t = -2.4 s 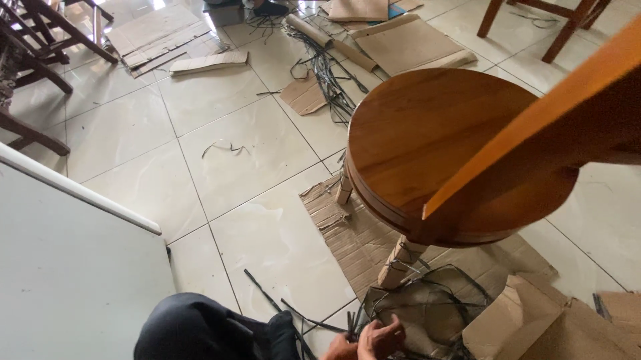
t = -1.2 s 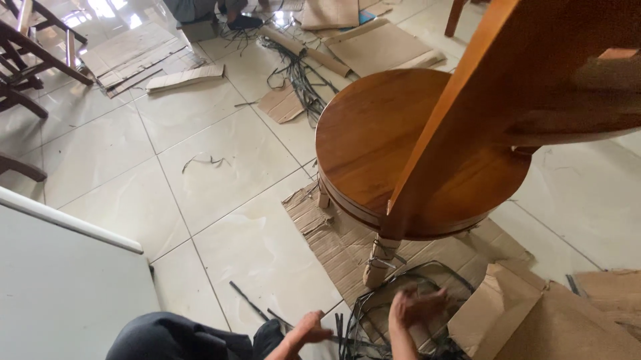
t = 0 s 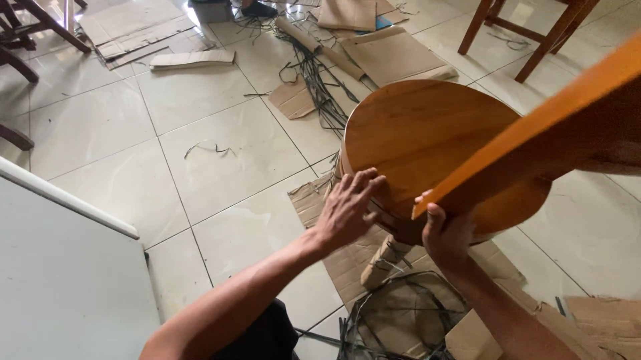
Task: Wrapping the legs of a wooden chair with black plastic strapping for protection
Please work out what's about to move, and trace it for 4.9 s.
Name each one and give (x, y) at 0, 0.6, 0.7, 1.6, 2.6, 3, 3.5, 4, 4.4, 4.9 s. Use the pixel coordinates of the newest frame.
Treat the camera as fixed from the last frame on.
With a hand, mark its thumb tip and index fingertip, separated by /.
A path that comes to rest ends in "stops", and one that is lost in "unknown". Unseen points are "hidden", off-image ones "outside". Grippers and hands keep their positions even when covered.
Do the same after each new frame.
wooden chair with round seat: (449, 160) (449, 152) (449, 152) (454, 144) (449, 148) stops
left hand: (377, 213)/(384, 177) (380, 199)/(381, 164) (381, 199)/(381, 163) (377, 194)/(373, 155) (371, 195)/(369, 154) (365, 197)/(369, 155) (365, 198)/(370, 155) (363, 198)/(370, 156) (360, 197)/(369, 156) (349, 207)/(356, 167)
right hand: (434, 212)/(457, 199) (408, 194)/(433, 202) (405, 195)/(434, 203) (422, 213)/(447, 186) (426, 219)/(450, 189) (426, 220)/(450, 189) (426, 222)/(452, 189) (424, 222)/(451, 190) (426, 224)/(450, 189) (435, 226)/(451, 193)

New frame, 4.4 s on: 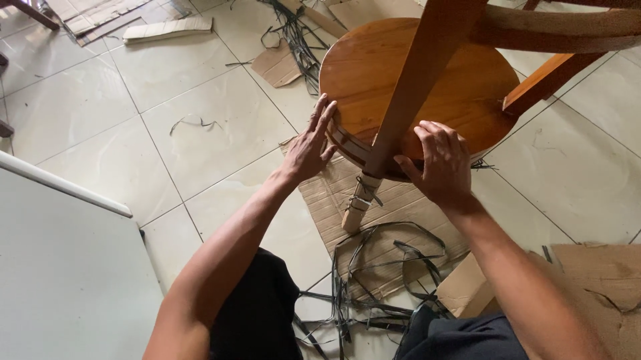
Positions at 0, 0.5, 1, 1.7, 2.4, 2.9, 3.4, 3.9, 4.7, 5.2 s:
wooden chair with round seat: (421, 95) (420, 93) (421, 97) (426, 102) (424, 101) (425, 102) (425, 103) (425, 104) (423, 102) (404, 114)
long black plastic strap: hidden hidden (273, 291) (273, 291) (269, 288) (274, 272) (341, 311) (322, 316) (315, 305) (314, 281)
left hand: (333, 147)/(336, 102) (324, 159)/(327, 117) (253, 198)/(251, 181) (226, 224)/(225, 211) (284, 282)/(269, 270) (289, 283)/(275, 272) (347, 318)/(347, 313) (346, 294)/(348, 289) (329, 269)/(331, 262) (318, 277)/(314, 270)
right hand: (393, 161)/(416, 126) (403, 163)/(417, 130) (423, 182)/(445, 136) (431, 179)/(453, 137) (428, 176)/(453, 138) (429, 175)/(454, 142) (428, 179)/(454, 144) (428, 179)/(454, 145) (430, 178)/(457, 143) (447, 178)/(457, 146)

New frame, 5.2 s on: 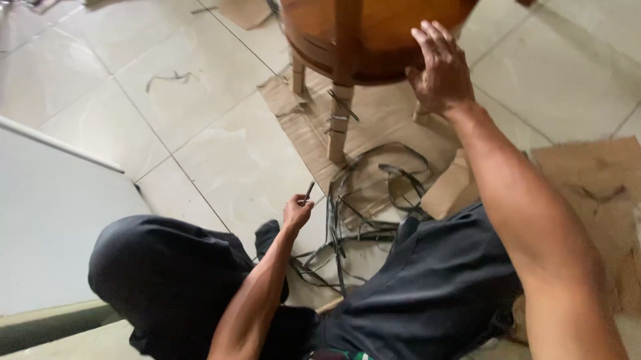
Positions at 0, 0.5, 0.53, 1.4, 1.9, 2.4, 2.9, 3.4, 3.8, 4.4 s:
wooden chair with round seat: (373, 25) (341, 63) (340, 64) (373, 38) stops
long black plastic strap: (304, 200) (319, 193) (320, 192) (351, 201) (341, 215) (339, 212) (339, 215) (350, 210) (333, 228) (326, 221)
large folded cardboard sheet: (481, 195) (481, 195) (481, 195) (481, 195) (585, 197) (609, 151) (640, 92) (514, 155) stops
short black plastic strap: (598, 196) (598, 196) (598, 196) (598, 196) (598, 196) (598, 196) (598, 196) (598, 196) (629, 196) outside
left hand: (310, 203)/(306, 199) (333, 210)/(331, 201) (335, 209)/(333, 201) (353, 223)/(346, 209) (334, 234)/(332, 220) (337, 226)/(331, 215) (330, 229)/(332, 219) (339, 225)/(336, 221) (325, 243)/(322, 239) (330, 235)/(323, 223)
right hand: (411, 68)/(416, 29) (417, 74)/(410, 45) (418, 71)/(415, 48) (440, 235)/(475, 221) (466, 209)/(476, 204) unknown

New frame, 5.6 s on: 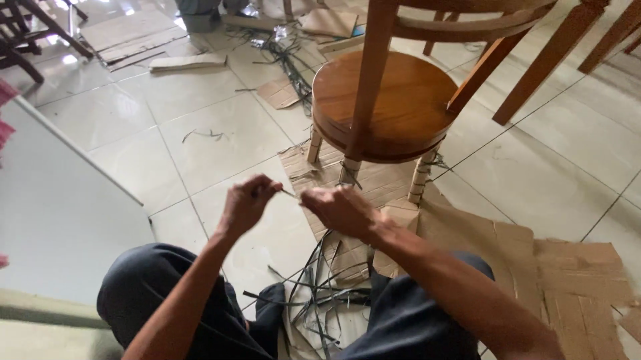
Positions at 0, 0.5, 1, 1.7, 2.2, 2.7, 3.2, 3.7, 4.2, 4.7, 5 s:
short black plastic strap: (298, 198) (344, 177) (350, 167) (358, 153) (343, 163) (346, 171) (348, 165) (325, 109) (293, 59) hidden hidden
left hand: (282, 189)/(276, 191) (218, 196)/(212, 193) (240, 218)/(218, 219) (261, 217)/(255, 219) (271, 209)/(268, 202) (257, 198)/(254, 195) (268, 197)/(260, 195) (276, 206)/(273, 208) (273, 209)/(269, 212) (318, 196)/(321, 193) (335, 211)/(343, 195)
right hand: (310, 203)/(307, 200) (358, 182)/(348, 173) (436, 252)/(455, 265) (393, 211)/(401, 217) (346, 177)/(356, 178) (348, 183)/(356, 188) (341, 189)/(354, 188) (347, 190)/(358, 188) (385, 198)/(385, 195) (378, 249)/(381, 240) (374, 232)/(378, 226)

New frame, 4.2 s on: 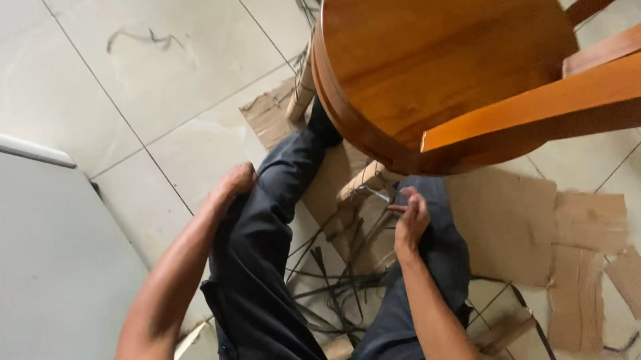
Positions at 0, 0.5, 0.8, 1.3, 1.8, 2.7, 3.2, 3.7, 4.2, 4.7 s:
short black plastic strap: (386, 210) hidden hidden hidden (340, 212) (342, 225) (338, 219) (343, 221) (347, 214) (357, 205)
left hand: (256, 174)/(251, 176) (318, 172)/(322, 168) (339, 195)/(351, 173) (334, 205)/(349, 179) (328, 203)/(328, 204) (336, 230)/(338, 232) (339, 226)/(343, 230) (342, 227)/(345, 230) (347, 218)/(346, 221) (340, 203)/(339, 201)
right hand: (412, 197)/(410, 187) (377, 210)/(380, 196) (379, 203)/(381, 188) (383, 195)/(373, 195) (360, 226)/(365, 206) (355, 243)/(351, 245) (341, 252)/(338, 243) (357, 236)/(349, 235) (353, 240)/(353, 239) (394, 207)/(390, 211)

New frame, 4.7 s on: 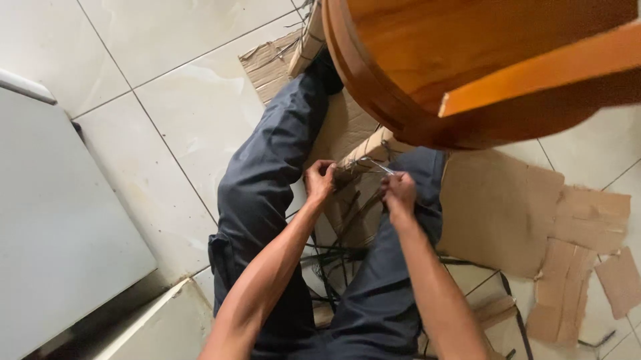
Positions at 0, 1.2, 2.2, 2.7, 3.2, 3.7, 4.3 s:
short black plastic strap: (353, 170) (350, 162) (339, 177) (335, 182) (340, 181) (345, 182) (338, 179)
left hand: (334, 166)/(334, 164) (328, 150)/(328, 150) (324, 163)/(326, 167) (329, 178)/(332, 179) (326, 145)/(329, 150) (327, 126)/(332, 131) (315, 165)/(319, 168)
right hand: (391, 176)/(386, 180) (394, 164)/(396, 165) (372, 175)/(369, 178) (341, 199)/(337, 189) (376, 193)/(375, 191) (371, 182)/(376, 189) (360, 192)/(359, 194)

